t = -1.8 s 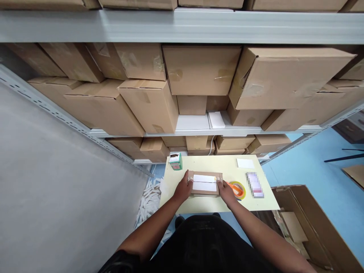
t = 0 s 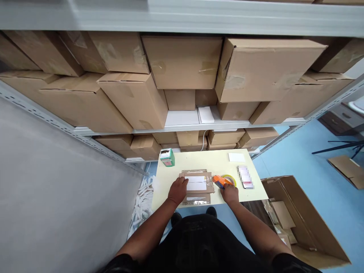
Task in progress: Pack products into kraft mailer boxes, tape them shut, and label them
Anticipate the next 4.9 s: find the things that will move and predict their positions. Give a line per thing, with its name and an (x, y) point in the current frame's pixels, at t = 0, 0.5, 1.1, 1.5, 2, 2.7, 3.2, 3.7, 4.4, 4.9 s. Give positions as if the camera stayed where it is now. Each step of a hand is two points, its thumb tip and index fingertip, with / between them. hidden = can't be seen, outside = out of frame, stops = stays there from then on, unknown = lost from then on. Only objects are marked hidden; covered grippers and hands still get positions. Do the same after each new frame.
kraft mailer box: (197, 186) (197, 185) (192, 191) (192, 191) (193, 191) (197, 191) (196, 189) stops
orange and blue tape dispenser: (224, 182) (230, 175) (194, 180) (194, 180) (194, 180) (194, 185) (193, 183) (194, 183) stops
left hand: (186, 184)/(190, 180) (189, 184)/(192, 185) (183, 173)/(187, 178) (186, 175)/(187, 177) (185, 176)/(185, 179) (181, 182)/(182, 186) (187, 193)/(184, 178) stops
right hand: (222, 189)/(223, 187) (232, 176)/(231, 181) (195, 176)/(202, 182) (194, 177)/(201, 182) (194, 178)/(203, 182) (190, 182)/(201, 182) (189, 181)/(200, 180) stops

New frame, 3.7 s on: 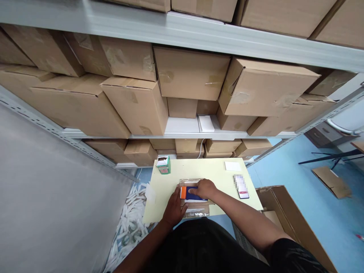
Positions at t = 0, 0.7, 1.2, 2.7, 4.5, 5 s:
kraft mailer box: (195, 199) (194, 197) (196, 198) (199, 195) (199, 190) (201, 191)
orange and blue tape dispenser: (193, 193) (193, 193) (195, 192) (232, 210) (228, 191) (228, 191)
left hand: (186, 203)/(181, 187) (186, 204)/(181, 189) (186, 203)/(182, 188) (187, 202)/(184, 187) (182, 181)/(184, 186) (183, 184)/(186, 186)
right hand: (188, 192)/(198, 190) (188, 190)/(197, 189) (190, 191)/(200, 189) (225, 196)/(232, 205) (217, 180)/(212, 187) (218, 182)/(213, 186)

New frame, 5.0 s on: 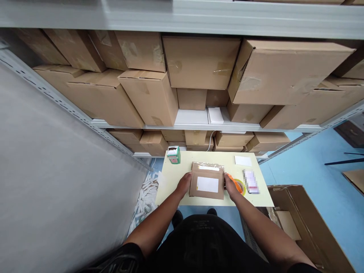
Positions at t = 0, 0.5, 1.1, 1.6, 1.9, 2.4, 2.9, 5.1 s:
kraft mailer box: (207, 180) (205, 179) (203, 181) (205, 181) (210, 186) (196, 239) outside hidden
left hand: (190, 172)/(193, 175) (187, 181)/(188, 180) (180, 179)/(183, 182) (194, 185)/(191, 176) (193, 196)/(193, 190) outside unknown
right hand: (224, 173)/(219, 177) (225, 179)/(221, 183) (229, 184)/(225, 187) (217, 185)/(218, 184) (226, 187)/(226, 186) (211, 225)/(206, 210) outside unknown

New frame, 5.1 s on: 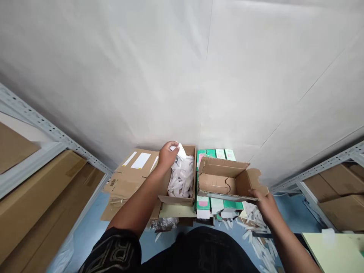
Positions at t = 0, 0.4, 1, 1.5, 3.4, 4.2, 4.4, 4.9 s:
kraft mailer box: hidden (233, 185) (257, 193) (272, 208) hidden outside stops
white paper filler: (180, 152) (222, 178) (231, 188) (245, 195) hidden outside stops
left hand: (178, 147)/(178, 145) (227, 184)/(236, 170) (232, 182)/(226, 164) (239, 186)/(240, 176) outside outside outside outside

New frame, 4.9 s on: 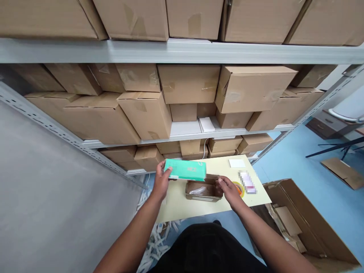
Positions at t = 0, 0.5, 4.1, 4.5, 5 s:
kraft mailer box: (204, 189) (204, 189) outside hidden hidden
green and pink product box: (185, 170) (206, 182) outside outside hidden
left hand: (169, 167)/(167, 161) (192, 177)/(191, 173) unknown
right hand: (219, 179)/(216, 180) (220, 182)/(221, 190) outside unknown

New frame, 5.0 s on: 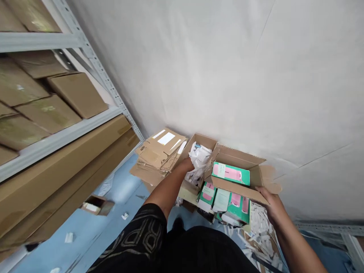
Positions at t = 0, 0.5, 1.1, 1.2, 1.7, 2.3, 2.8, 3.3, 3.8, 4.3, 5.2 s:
kraft mailer box: (238, 174) (233, 171) (226, 170) (227, 171) (232, 188) outside outside outside outside outside outside
green and pink product box: (231, 174) (225, 171) (217, 169) (217, 169) (229, 184) outside outside outside outside outside hidden
white paper filler: hidden hidden (234, 173) (232, 174) (240, 195) outside outside outside outside outside hidden
right hand: (257, 187)/(254, 190) (248, 185)/(245, 187) (244, 181)/(241, 184) (244, 182)/(241, 186) (254, 213)/(252, 216) outside unknown

